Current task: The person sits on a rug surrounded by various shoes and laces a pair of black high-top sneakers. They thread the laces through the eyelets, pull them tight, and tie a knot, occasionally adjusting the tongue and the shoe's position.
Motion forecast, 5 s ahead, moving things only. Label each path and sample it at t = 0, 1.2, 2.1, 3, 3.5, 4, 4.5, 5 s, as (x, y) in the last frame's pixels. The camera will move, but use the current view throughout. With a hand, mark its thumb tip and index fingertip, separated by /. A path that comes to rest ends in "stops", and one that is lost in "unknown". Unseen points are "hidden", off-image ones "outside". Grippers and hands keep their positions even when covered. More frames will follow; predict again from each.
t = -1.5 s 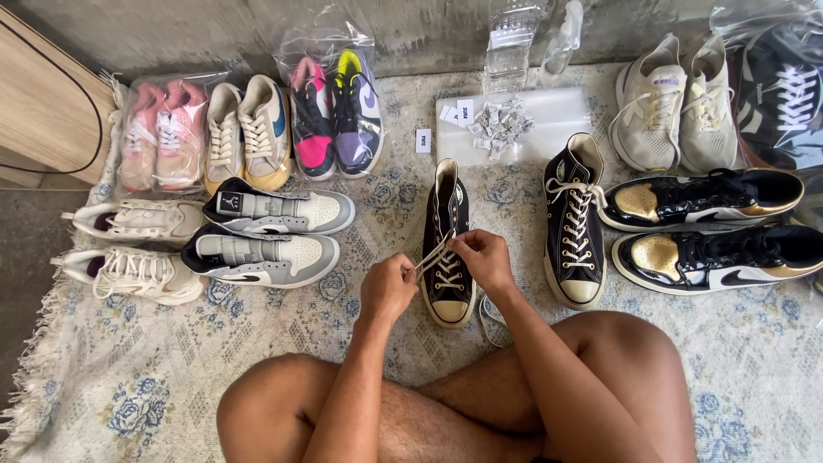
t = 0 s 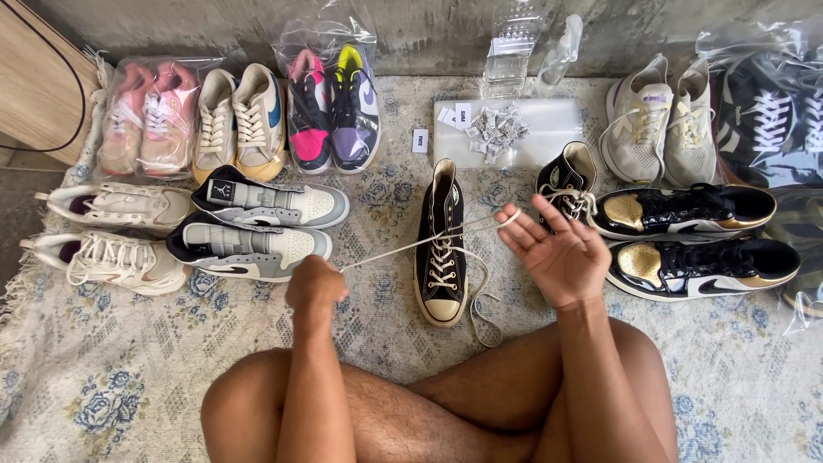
white shoelace: (431, 239) (440, 237) (391, 228) (420, 243) (511, 242) (528, 238) (537, 233) (508, 263)
left hand: (334, 278)/(338, 284) (392, 255)/(389, 262) (273, 226)/(276, 228) (366, 264)/(374, 264) (591, 382)/(582, 377) (484, 276)/(475, 241) (457, 252)/(454, 244) (448, 252)/(442, 256)
right hand: (576, 219)/(537, 193) (525, 228)/(498, 211) (492, 241)/(472, 230) (456, 246)/(450, 268) (526, 245)/(502, 248) (620, 238)/(582, 250) (603, 229)/(597, 235) (545, 239)/(537, 272)

